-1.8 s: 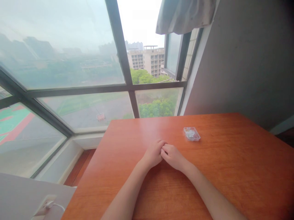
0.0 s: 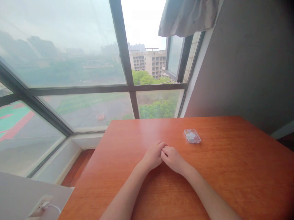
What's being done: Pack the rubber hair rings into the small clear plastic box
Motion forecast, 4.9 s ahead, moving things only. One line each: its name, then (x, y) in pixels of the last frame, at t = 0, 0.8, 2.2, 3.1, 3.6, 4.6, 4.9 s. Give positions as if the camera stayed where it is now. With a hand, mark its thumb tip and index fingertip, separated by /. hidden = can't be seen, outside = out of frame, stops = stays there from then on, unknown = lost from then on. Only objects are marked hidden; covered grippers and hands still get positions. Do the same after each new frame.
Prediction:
small clear plastic box: (192, 137) (192, 137) (164, 146) (160, 143) (133, 136) (133, 135) (132, 131)
clear plastic box lid: (192, 135) (192, 135) (164, 144) (167, 137) stops
bunch of colorful rubber hair rings: (192, 137) (192, 137) (164, 146) (161, 144) (133, 136) (139, 139) (138, 142)
left hand: (163, 155)/(168, 151) (163, 155)/(168, 151) (166, 152)/(161, 135) (168, 153)/(161, 136) (136, 142)/(131, 127) (137, 140)/(132, 128) (137, 133)/(129, 124)
right hand: (161, 152)/(163, 159) (161, 152)/(161, 159) (163, 148)/(161, 139) (169, 140)/(167, 135) stops

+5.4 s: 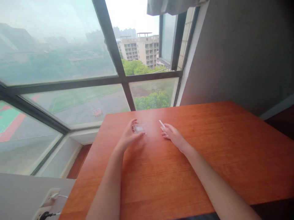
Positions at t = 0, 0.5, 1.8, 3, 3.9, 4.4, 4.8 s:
small clear plastic box: (139, 129) (146, 128) (140, 125) stops
clear plastic box lid: (163, 125) (159, 127) (152, 126) stops
left hand: (144, 133)/(138, 120) (146, 133)/(142, 124) (141, 129)/(139, 122) (161, 141)/(163, 140) stops
right hand: (163, 128)/(162, 126) (162, 130)/(161, 127) (160, 138)/(155, 133) (164, 137)/(162, 137) stops

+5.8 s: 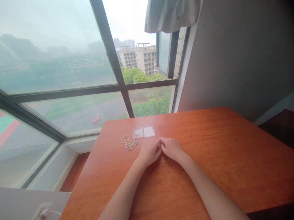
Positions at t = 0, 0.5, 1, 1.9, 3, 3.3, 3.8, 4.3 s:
small clear plastic box: (138, 133) (138, 133) (138, 133) (138, 133) (138, 133) (143, 135) (151, 139) (151, 139)
clear plastic box lid: (149, 131) (149, 131) (149, 131) (149, 131) (149, 131) (154, 132) (163, 134) (163, 134)
bunch of colorful rubber hair rings: (130, 143) (130, 143) (130, 143) (130, 143) (136, 143) (141, 146) (144, 150) (142, 154)
left hand: (159, 149)/(161, 147) (160, 148)/(161, 147) (159, 149)/(161, 147) (159, 149)/(161, 147) (135, 135)/(134, 137) (138, 136)/(137, 139) (139, 137)/(137, 137) (143, 147)/(142, 150)
right hand: (162, 144)/(160, 144) (162, 144)/(160, 144) (162, 144)/(160, 144) (162, 144)/(160, 144) (162, 144)/(159, 144) (162, 143)/(159, 140) (165, 141)/(162, 138) (165, 141)/(162, 138)

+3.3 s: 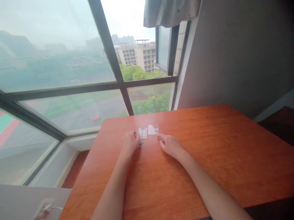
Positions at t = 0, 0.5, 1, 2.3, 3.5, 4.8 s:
small clear plastic box: (143, 133) (150, 138) stops
clear plastic box lid: (153, 130) (162, 131) (162, 131) (161, 136) stops
bunch of colorful rubber hair rings: (140, 144) (143, 148) (142, 152) (152, 154) stops
left hand: (138, 134)/(137, 137) (138, 135)/(137, 134) (143, 144)/(141, 147) (136, 146)/(132, 148) (146, 143)/(146, 145) (146, 140)/(143, 143)
right hand: (161, 140)/(158, 138) (164, 138)/(161, 136) (165, 138)/(162, 136) (161, 140)/(156, 139) (159, 148)/(156, 148) (163, 139)/(160, 137)

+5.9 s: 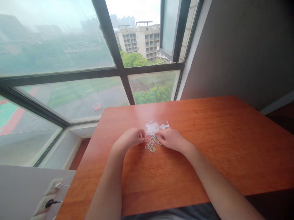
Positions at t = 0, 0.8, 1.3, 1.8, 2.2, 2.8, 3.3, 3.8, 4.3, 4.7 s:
left hand: (145, 139)/(143, 140) (150, 147)/(149, 145) (150, 142)/(151, 144) (150, 142)/(152, 143) (151, 153)/(150, 150) (150, 144)/(151, 144) (150, 144)/(150, 143) (149, 143)/(151, 143) (158, 149)/(162, 151) (156, 141)/(158, 144)
right hand: (160, 138)/(157, 139) (166, 147)/(165, 145) (162, 144)/(162, 146) (162, 140)/(162, 142) (163, 139)/(163, 141) (166, 134)/(163, 132) (164, 135)/(160, 134) (164, 141)/(161, 143) (163, 140)/(162, 142) (165, 137)/(163, 139)

